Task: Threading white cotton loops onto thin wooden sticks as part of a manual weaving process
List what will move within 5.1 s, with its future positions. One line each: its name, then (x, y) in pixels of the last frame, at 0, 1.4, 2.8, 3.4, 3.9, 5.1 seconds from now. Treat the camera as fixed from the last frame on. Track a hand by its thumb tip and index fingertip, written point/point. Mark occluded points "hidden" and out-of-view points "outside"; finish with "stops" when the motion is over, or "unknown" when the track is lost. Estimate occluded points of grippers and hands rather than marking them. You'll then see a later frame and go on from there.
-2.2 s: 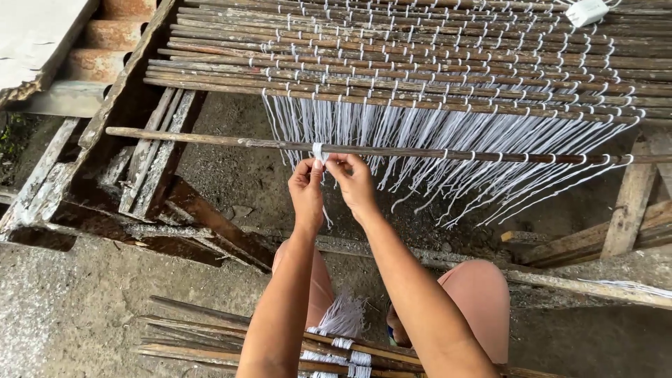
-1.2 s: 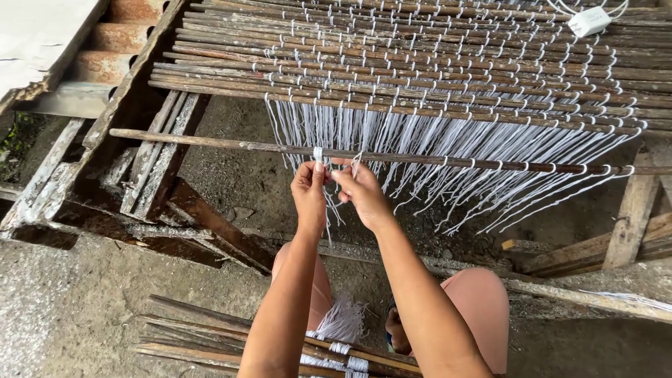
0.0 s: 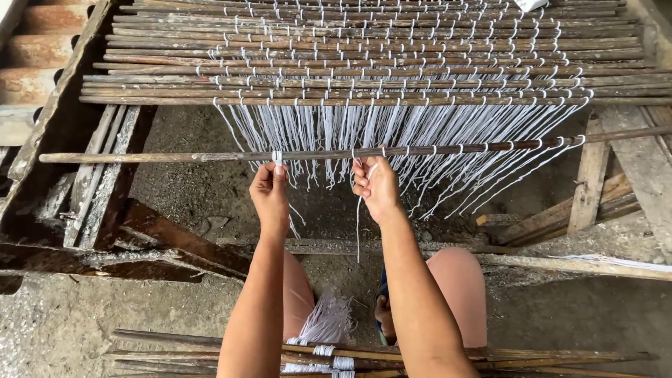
bunch of white cotton loops: (277, 163) (275, 161) (253, 161) (253, 164) (251, 166) (223, 180)
left hand: (278, 164)/(288, 171) (276, 169)/(281, 171) (253, 167)/(261, 167) (257, 168)/(261, 170) (251, 176)/(257, 179) (229, 185)/(235, 187)
right hand: (372, 152)/(356, 164) (296, 156)/(296, 158) (312, 156)/(298, 161) (305, 214)/(307, 226) (281, 208)/(280, 215) (319, 271)/(331, 267)

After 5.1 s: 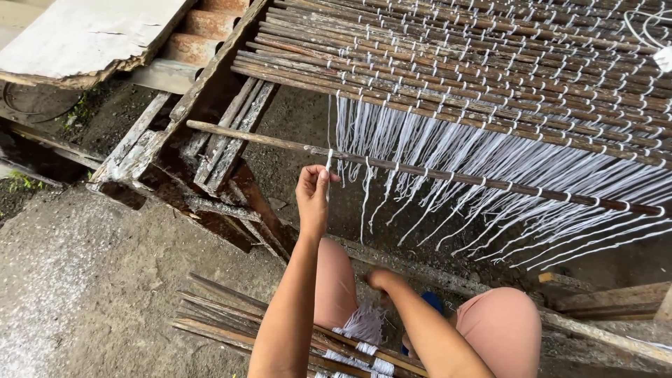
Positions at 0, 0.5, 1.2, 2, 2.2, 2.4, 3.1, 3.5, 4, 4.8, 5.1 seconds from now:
dark brown wooden stick with white loops: (446, 175) (446, 175) (446, 175) (478, 163) (470, 142) (474, 142) (492, 141) (507, 139) stops
light tan wooden stick with white loops: hidden hidden hidden hidden hidden hidden (443, 318) (478, 201) (499, 173) (517, 164) (514, 163)
bunch of white cotton loops: (329, 163) (327, 160) (310, 157) (361, 125) (361, 125) hidden hidden hidden hidden hidden hidden
bunch of white cotton loops: hidden hidden hidden hidden hidden hidden (362, 306) (409, 192) (391, 167) (438, 173) (434, 163)
left hand: (325, 169)/(328, 173) (313, 172)/(318, 174) (300, 165)/(304, 165) (280, 122)/(285, 112) (285, 125)/(293, 98) (285, 124)/(285, 92) (327, 282)/(332, 283) (354, 187)/(342, 158) (377, 142)/(398, 140) (445, 169)/(449, 167) (446, 169)/(439, 163)
right hand: (363, 276)/(373, 277) (321, 167)/(318, 166) (334, 187)/(328, 181) outside outside outside/(668, 205) (486, 332)/(484, 334) (579, 256)/(570, 237) (538, 191)/(533, 184) (537, 176)/(535, 166) (529, 180)/(538, 164)

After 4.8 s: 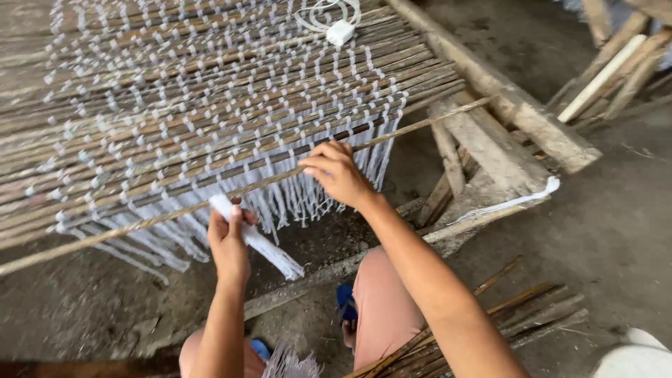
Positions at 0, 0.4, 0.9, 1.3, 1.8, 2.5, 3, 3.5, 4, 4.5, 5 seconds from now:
bunch of white cotton loops: (233, 216) (222, 212) (223, 217) (213, 220) (212, 223) (196, 228) (200, 221) (173, 226) (172, 228) stops
left hand: (235, 210)/(240, 205) (235, 210)/(227, 208) (221, 218)/(226, 219) (215, 223)/(217, 221) (213, 224)/(218, 227) (195, 227)/(202, 229) (200, 229)/(196, 220) (184, 230)/(192, 234) (184, 233)/(190, 242) (182, 235)/(187, 252) (185, 238)/(192, 248)
right hand: (305, 170)/(298, 165) (297, 181)/(292, 166) (233, 210)/(233, 206) (244, 206)/(240, 205) (227, 211)/(230, 210) (253, 202)/(254, 200) (254, 199)/(248, 211) (281, 180)/(275, 192) (372, 144)/(368, 153) (409, 129)/(403, 136) (413, 138)/(407, 138)

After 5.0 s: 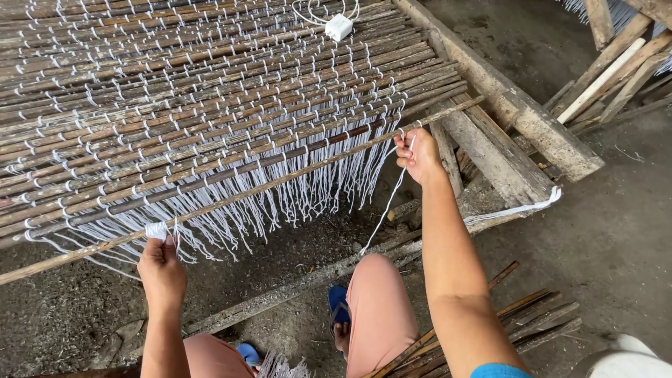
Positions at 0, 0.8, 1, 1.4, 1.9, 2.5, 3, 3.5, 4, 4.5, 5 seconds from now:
bunch of white cotton loops: (156, 233) (173, 229) (174, 229) (173, 225) (161, 234) (159, 235) (166, 232) stops
left hand: (169, 240)/(177, 250) (178, 237)/(187, 238) (177, 235)/(186, 237) (183, 229)/(186, 227) (171, 238)/(175, 238) (170, 239)/(170, 233) (180, 236)/(178, 234) (170, 237)/(175, 237) (164, 235)/(171, 237) (173, 237)/(176, 240) (174, 237)/(179, 239)
right hand: (408, 138)/(402, 138) (231, 248)/(242, 258) (191, 226)/(191, 218) (186, 225)/(187, 216) (290, 177)/(286, 184) (372, 145)/(365, 150) (345, 192)/(342, 198) (202, 231)/(199, 227) (215, 201)/(216, 198) (215, 199)/(216, 200) (212, 204)/(207, 194)

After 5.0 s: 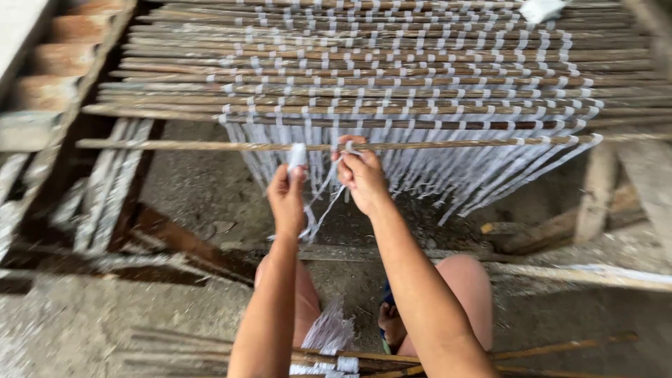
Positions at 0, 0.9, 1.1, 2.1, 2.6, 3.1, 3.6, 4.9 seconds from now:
right hand: (343, 152)/(343, 142) (475, 153)/(457, 161) (471, 159)/(453, 167) (388, 243)/(386, 254) (319, 190)/(319, 187) (335, 153)/(334, 153) (341, 156)/(339, 160) (327, 161)/(331, 158)

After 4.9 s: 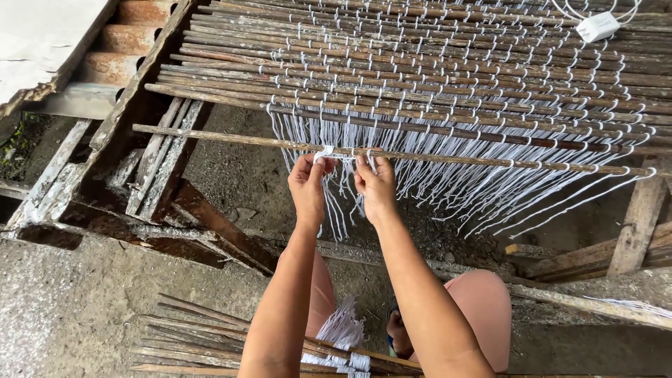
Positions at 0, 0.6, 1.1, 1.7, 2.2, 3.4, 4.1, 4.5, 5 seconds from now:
bunch of white cotton loops: (323, 155) (330, 163) (327, 166) (325, 166) (320, 170) (328, 180) (318, 174) (322, 170) (323, 164)
left hand: (323, 158)/(327, 160) (349, 171)/(348, 173) (348, 172)/(348, 173) (344, 172)/(345, 174) (339, 187)/(341, 188) (344, 208)/(346, 202) (327, 199)/(331, 201) (332, 194)/(333, 194) (354, 175)/(349, 163)
right hand: (359, 159)/(363, 157) (362, 161)/(363, 159) (352, 167)/(348, 165) (355, 168)/(347, 164) (353, 188)/(353, 189) (345, 207)/(345, 200) (369, 199)/(371, 199) (398, 216)/(395, 212) (357, 170)/(359, 163)

